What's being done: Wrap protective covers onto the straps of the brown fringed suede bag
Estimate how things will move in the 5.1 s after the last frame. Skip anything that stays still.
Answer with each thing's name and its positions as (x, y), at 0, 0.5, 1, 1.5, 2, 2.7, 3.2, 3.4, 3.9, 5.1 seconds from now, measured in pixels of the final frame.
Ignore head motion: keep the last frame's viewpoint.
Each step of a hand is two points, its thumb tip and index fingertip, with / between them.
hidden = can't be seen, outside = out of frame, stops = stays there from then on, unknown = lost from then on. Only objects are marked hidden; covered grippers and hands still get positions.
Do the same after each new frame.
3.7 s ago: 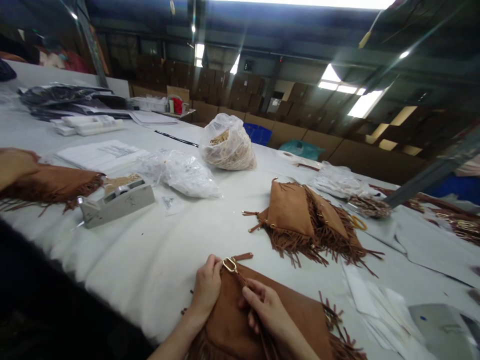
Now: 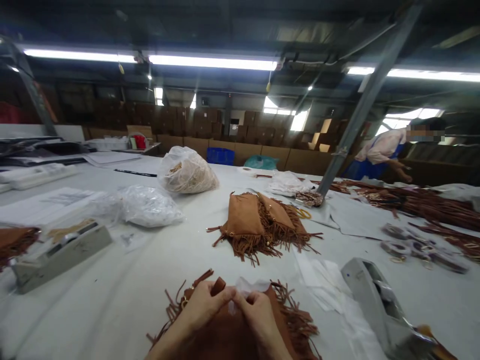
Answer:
brown fringed suede bag: (229, 328) (226, 329) (229, 325) (244, 326) (247, 323) (221, 326) (221, 326) (220, 328) (220, 328) (220, 319)
translucent white protective sleeve: (247, 288) (238, 290) (243, 285) (240, 293) (249, 293) (241, 281) (231, 283) (234, 285) (235, 286) (231, 278)
left hand: (235, 289)/(223, 300) (232, 292)/(220, 301) (226, 293)/(220, 312) (242, 301)/(240, 306) (234, 300)/(234, 286) (220, 287)/(219, 285) (221, 281)/(217, 289) (220, 283)/(217, 293) (221, 287)/(219, 291) (210, 278)/(212, 289)
right hand: (230, 289)/(237, 307) (235, 286)/(233, 301) (242, 281)/(240, 284) (243, 285)/(235, 290) (237, 286)/(233, 302) (235, 274)/(234, 282) (224, 279)/(222, 289) (225, 279)/(222, 289) (233, 277)/(228, 282) (232, 268)/(231, 269)

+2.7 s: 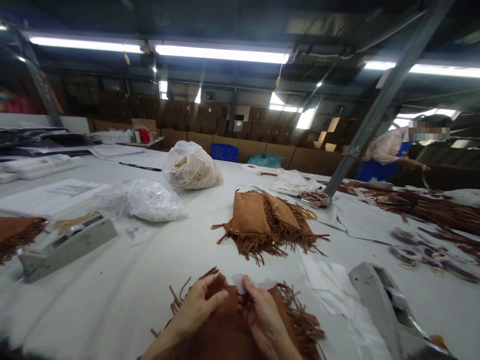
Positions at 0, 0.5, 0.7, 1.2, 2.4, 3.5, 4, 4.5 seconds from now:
brown fringed suede bag: (229, 328) (228, 328) (228, 330) (227, 329) (228, 321) hidden (235, 314) (224, 307)
translucent white protective sleeve: (250, 283) (240, 285) (243, 286) (243, 287) (240, 279) (220, 267) (238, 250) (219, 244)
left hand: (229, 288)/(226, 285) (229, 282)/(224, 289) (228, 283)/(224, 293) (229, 288)/(225, 291) (218, 278)/(219, 289) unknown
right hand: (243, 275)/(241, 283) (232, 280)/(229, 290) (234, 281)/(230, 289) (241, 278)/(236, 283) (241, 269)/(239, 270) (217, 278)/(209, 281) (226, 250)/(224, 254) (206, 263)/(210, 276)

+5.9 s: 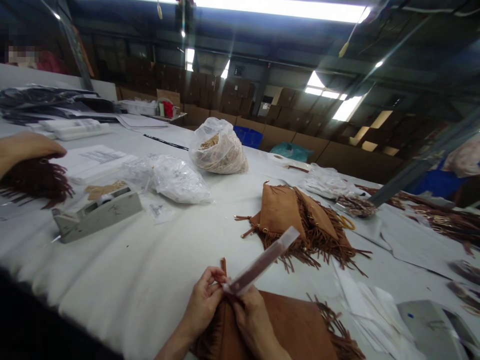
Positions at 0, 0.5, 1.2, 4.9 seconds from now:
brown fringed suede bag: (270, 328) (271, 324) (273, 334) (270, 351)
translucent white protective sleeve: (262, 261) (275, 333) (190, 353) (209, 330)
left hand: (227, 287)/(223, 277) (207, 291)/(220, 318) (218, 302)/(213, 318) (214, 329)/(218, 333)
right hand: (231, 291)/(223, 289) (225, 309)/(217, 299) (224, 301)/(214, 297) unknown

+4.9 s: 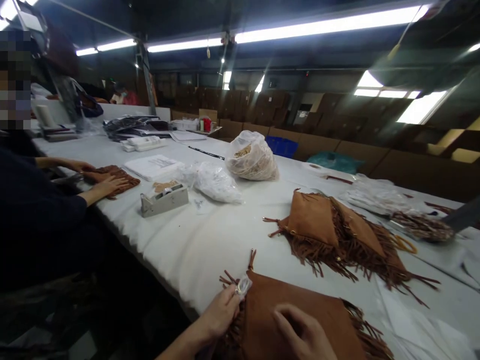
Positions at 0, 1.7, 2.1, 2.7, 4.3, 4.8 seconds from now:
brown fringed suede bag: (289, 320) hidden (279, 291) (296, 321) hidden hidden
translucent white protective sleeve: (239, 293) hidden (242, 278) (251, 289) hidden hidden

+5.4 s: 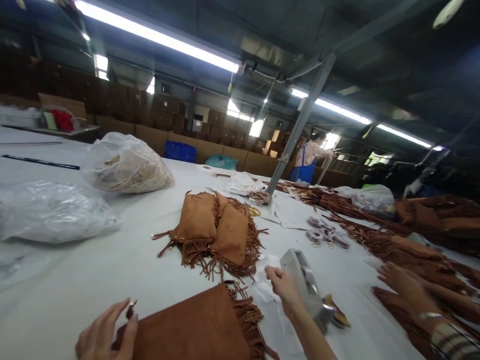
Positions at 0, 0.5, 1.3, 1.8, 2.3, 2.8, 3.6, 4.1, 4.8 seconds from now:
brown fringed suede bag: (187, 328) outside outside (162, 347) (168, 332) (170, 330) stops
translucent white protective sleeve: (266, 266) (186, 321) (186, 309) (178, 278) (163, 279) (162, 282) (166, 282) (169, 278) (160, 284)
left hand: (135, 314)/(131, 301) (190, 313)/(191, 324) (140, 312)/(149, 299) (146, 299)/(146, 312) (150, 293)/(154, 294) (149, 293)/(151, 302) (126, 286)/(131, 289) (125, 282)/(141, 278) (143, 292)/(146, 291)
right hand: (266, 266)/(264, 277) (194, 318)/(191, 330) (181, 315)/(185, 332) (173, 273)/(174, 286) (162, 275)/(162, 289) (161, 277)/(161, 289) (164, 283)/(164, 294) (166, 281)/(166, 290) (162, 279)/(160, 292)

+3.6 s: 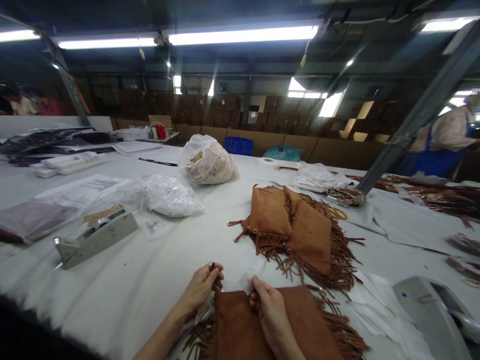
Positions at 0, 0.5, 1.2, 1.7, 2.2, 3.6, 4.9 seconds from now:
brown fringed suede bag: (263, 326) (264, 325) (263, 323) (264, 324) (265, 324) (257, 319) (258, 317)
translucent white protective sleeve: (253, 275) (255, 272) (246, 275) (243, 280) (243, 280) (242, 268) (219, 273)
left hand: (221, 267)/(223, 270) (221, 264)/(229, 264) (234, 277)/(234, 277) (233, 278)/(230, 286) (223, 271)/(230, 277) (227, 282)/(229, 272) (214, 283)/(216, 291)
right hand: (253, 276)/(252, 286) (254, 275)/(253, 283) (249, 271)/(247, 282) (242, 275)/(243, 288) (247, 271)/(248, 285) (231, 272)/(232, 283) (221, 281)/(220, 275)

